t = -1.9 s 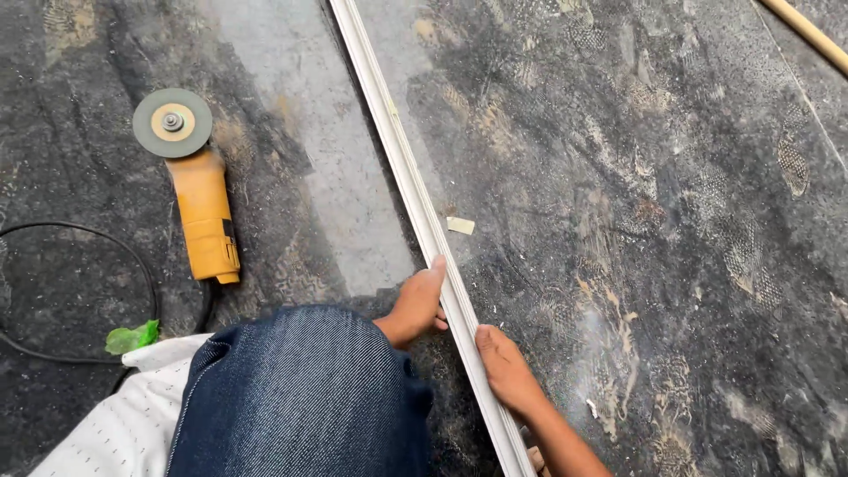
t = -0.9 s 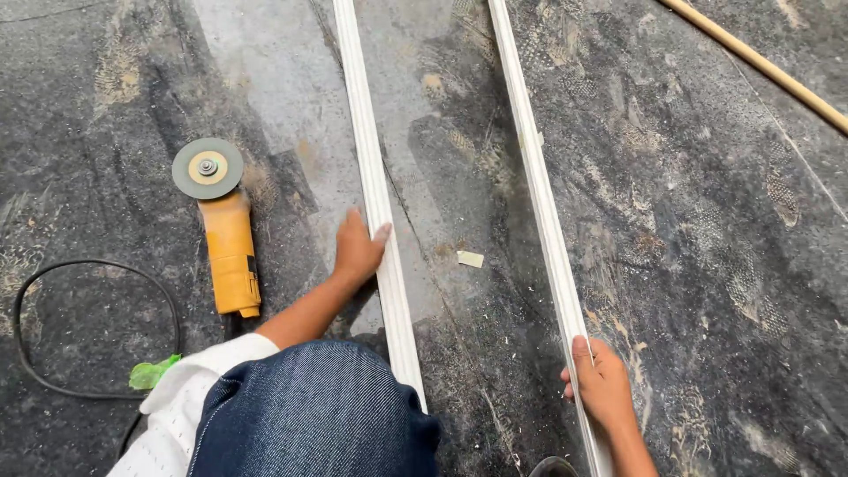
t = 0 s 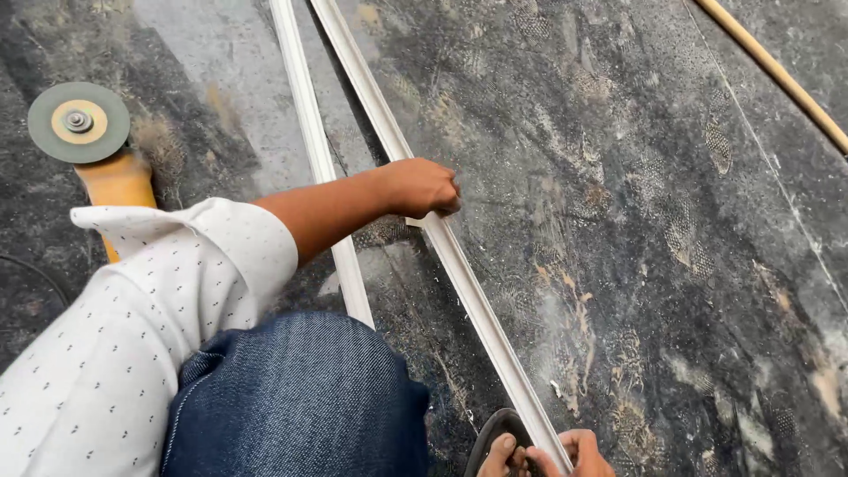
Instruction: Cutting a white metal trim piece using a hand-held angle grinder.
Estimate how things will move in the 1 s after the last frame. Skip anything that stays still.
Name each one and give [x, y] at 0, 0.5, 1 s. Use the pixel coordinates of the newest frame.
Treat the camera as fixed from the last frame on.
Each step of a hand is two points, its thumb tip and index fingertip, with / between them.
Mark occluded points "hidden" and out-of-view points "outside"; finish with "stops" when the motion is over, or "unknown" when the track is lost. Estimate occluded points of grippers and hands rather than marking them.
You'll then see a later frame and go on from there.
long white trim piece with tape: [440, 236] [423, 216] [421, 226]
left hand: [432, 210]/[438, 211] [434, 195]/[430, 191] [453, 175]/[442, 168]
right hand: [531, 448]/[560, 441] [509, 428]/[528, 423] [506, 437]/[546, 432]

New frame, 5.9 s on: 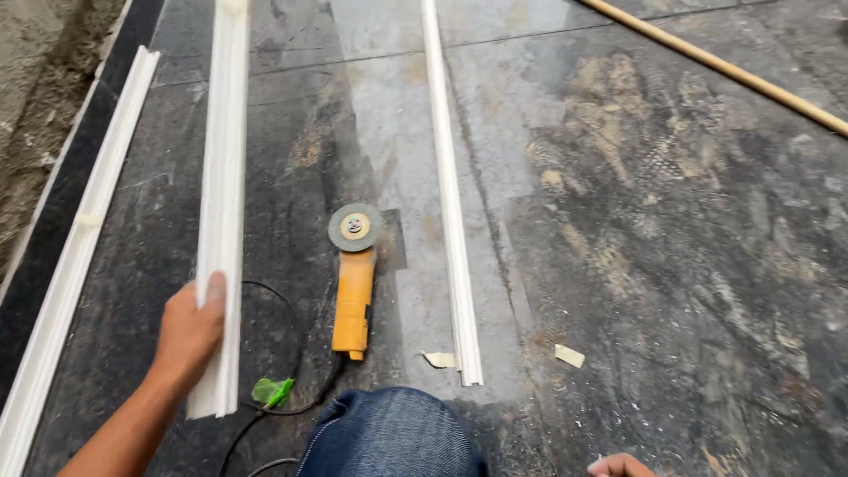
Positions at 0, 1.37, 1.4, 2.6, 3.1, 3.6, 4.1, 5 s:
yellow angle grinder: [354, 285] [354, 285] [354, 285] [354, 285] [354, 285] [354, 285] [354, 285] [377, 278]
long white trim piece with tape: [225, 186] hidden hidden hidden hidden hidden hidden [403, 88]
shorter white trim piece: [77, 252] [618, 317] [617, 321] [609, 323] [584, 322] [587, 308] [583, 313] [591, 262]
short masking tape piece: [87, 219] [622, 298] [623, 304] [622, 309] [653, 294] [684, 279] [791, 260] [791, 260]
left hand: [222, 276]/[230, 299] [637, 354]/[628, 357] [636, 360]/[627, 362] [627, 403]/[625, 391] [594, 264]/[579, 286] [585, 239]/[584, 261] [579, 236]/[576, 252] [655, 350]/[660, 326]
right hand: [597, 465]/[603, 463] [694, 448]/[694, 436] [690, 406]/[691, 388] [603, 344]/[618, 339] [604, 340]/[626, 363] [637, 339]/[683, 301] [614, 359]/[663, 344] [708, 429]/[714, 419]

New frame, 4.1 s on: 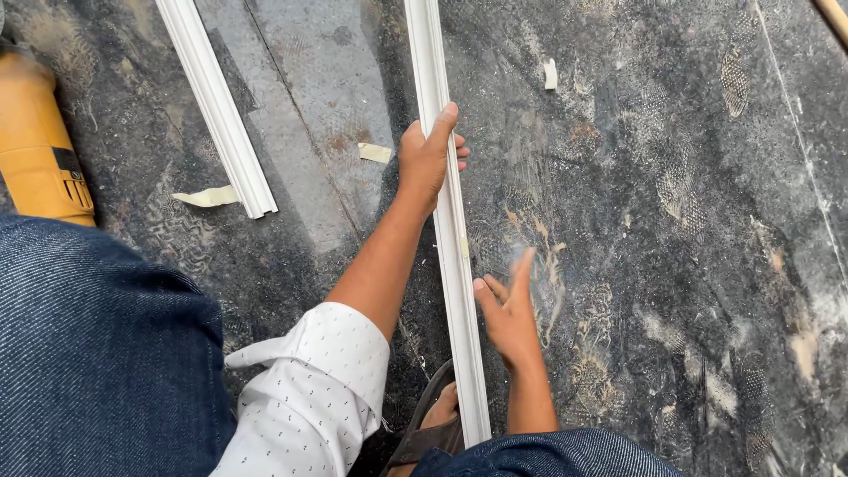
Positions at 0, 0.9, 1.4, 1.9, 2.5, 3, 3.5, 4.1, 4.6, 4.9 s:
yellow angle grinder: [32, 135] [110, 184] [142, 204] [573, 279] outside outside outside outside outside outside
shorter white trim piece: [449, 225] [476, 118] [471, 112] [545, 269] [545, 269] [545, 269] [545, 269] [545, 269] [545, 269] [509, 237]
left hand: [452, 106]/[452, 122] [524, 285]/[538, 246] [218, 222]/[132, 219] [435, 281]/[416, 254] outside/[664, 476] outside outside outside outside/[558, 427] [512, 311]/[530, 299]
right hand: [479, 281]/[540, 251] [564, 309]/[573, 297] [568, 287]/[585, 274] [517, 382]/[497, 309] outside/[675, 420] outside/[729, 453] outside outside outside outside

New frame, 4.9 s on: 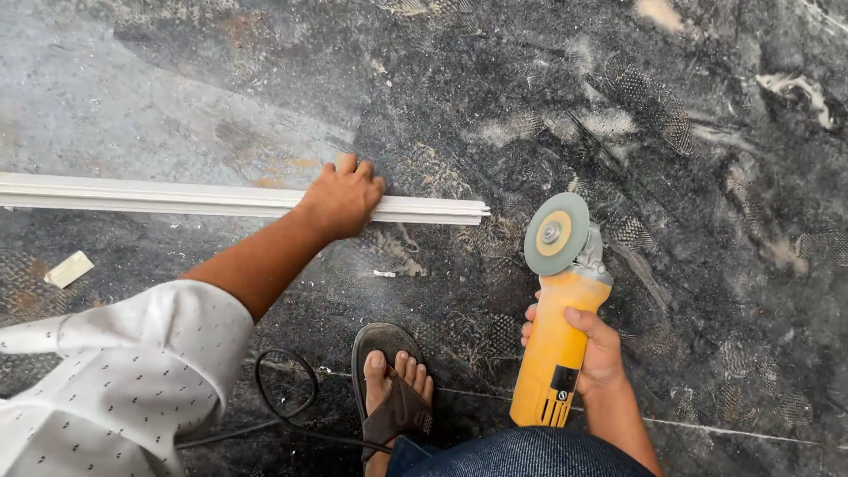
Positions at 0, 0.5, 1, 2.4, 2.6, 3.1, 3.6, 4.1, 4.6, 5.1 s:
yellow angle grinder: [563, 315] [549, 324] [536, 327] [535, 291] [534, 290] [536, 290] [530, 281] [559, 301] [565, 323] [549, 327]
shorter white trim piece: [241, 201] [256, 202] [271, 203] [262, 203] [250, 202] [241, 203] [241, 202] [260, 202] [290, 206] [295, 200]
left hand: [363, 212]/[369, 186] [360, 211]/[368, 190] [363, 218]/[371, 186] [376, 213]/[378, 197] [377, 211]/[377, 198] [376, 213]/[378, 196] [374, 211]/[374, 193] [387, 208]/[370, 188] [373, 236]/[374, 191] [364, 229]/[380, 194]
right hand: [571, 310]/[541, 293] [552, 315]/[526, 306] [532, 316]/[517, 310] [535, 278]/[516, 276] [535, 275]/[516, 273] [535, 272]/[516, 272] [529, 262]/[513, 263] [565, 292]/[539, 284] [565, 316]/[540, 311] [544, 318]/[527, 308]

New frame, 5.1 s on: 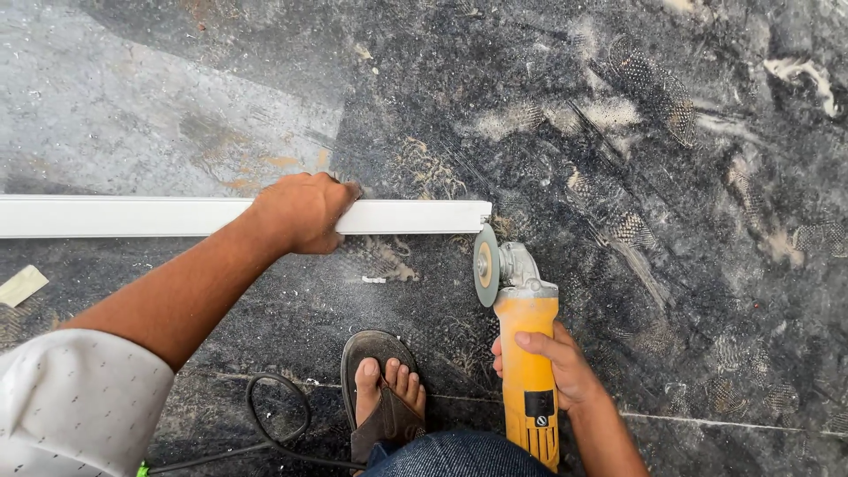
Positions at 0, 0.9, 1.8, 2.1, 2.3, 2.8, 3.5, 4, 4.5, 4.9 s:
yellow angle grinder: [527, 342] [525, 336] [527, 327] [532, 326] [531, 323] [532, 313] [530, 305] [544, 334] [528, 341] [525, 343]
shorter white trim piece: [238, 216] [235, 215] [232, 220] [232, 224] [235, 231] [241, 235] [244, 237] [250, 216] [248, 224] [240, 213]
left hand: [329, 237]/[347, 197] [331, 235]/[347, 199] [331, 240]/[351, 194] [330, 245]/[346, 205] [331, 256]/[345, 213] [338, 261]/[345, 223] [341, 246]/[347, 227] [347, 227]/[350, 207] [342, 242]/[355, 216] [342, 224]/[361, 203]
right hand: [521, 333]/[504, 319] [521, 323]/[505, 314] [524, 313]/[507, 310] [528, 313]/[510, 306] [527, 309]/[507, 303] [529, 296]/[508, 292] [527, 287]/[510, 282] [541, 322]/[518, 316] [531, 325]/[508, 324] [525, 327]/[502, 328]

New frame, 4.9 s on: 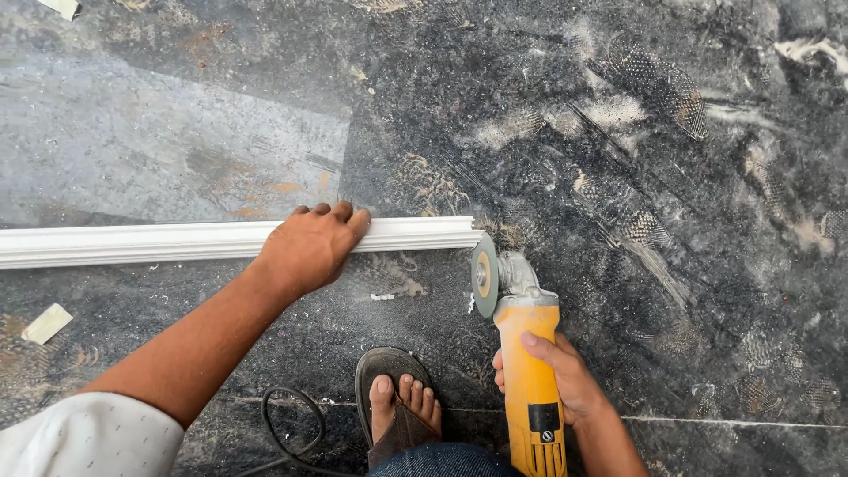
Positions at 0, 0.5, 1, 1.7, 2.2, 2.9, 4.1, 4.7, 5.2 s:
yellow angle grinder: [529, 351] [518, 347] [520, 350] [514, 343] stops
shorter white trim piece: [238, 240] [240, 240] [237, 238] [234, 231] [236, 229] [229, 232] [226, 235] [226, 230] [226, 228]
left hand: [338, 243]/[356, 220] [336, 240]/[354, 216] [325, 243]/[339, 220] [321, 233]/[333, 215] [320, 239]/[334, 213] [320, 230]/[332, 213] [321, 252]/[339, 215] [328, 250]/[346, 201] [327, 250]/[346, 203]
right hand: [527, 335]/[506, 336] [519, 329]/[501, 329] [516, 336]/[498, 324] [508, 329]/[491, 317] [503, 328]/[487, 318] [506, 328]/[492, 315] [506, 321]/[490, 310] [503, 321]/[487, 312] [500, 326]/[483, 317]

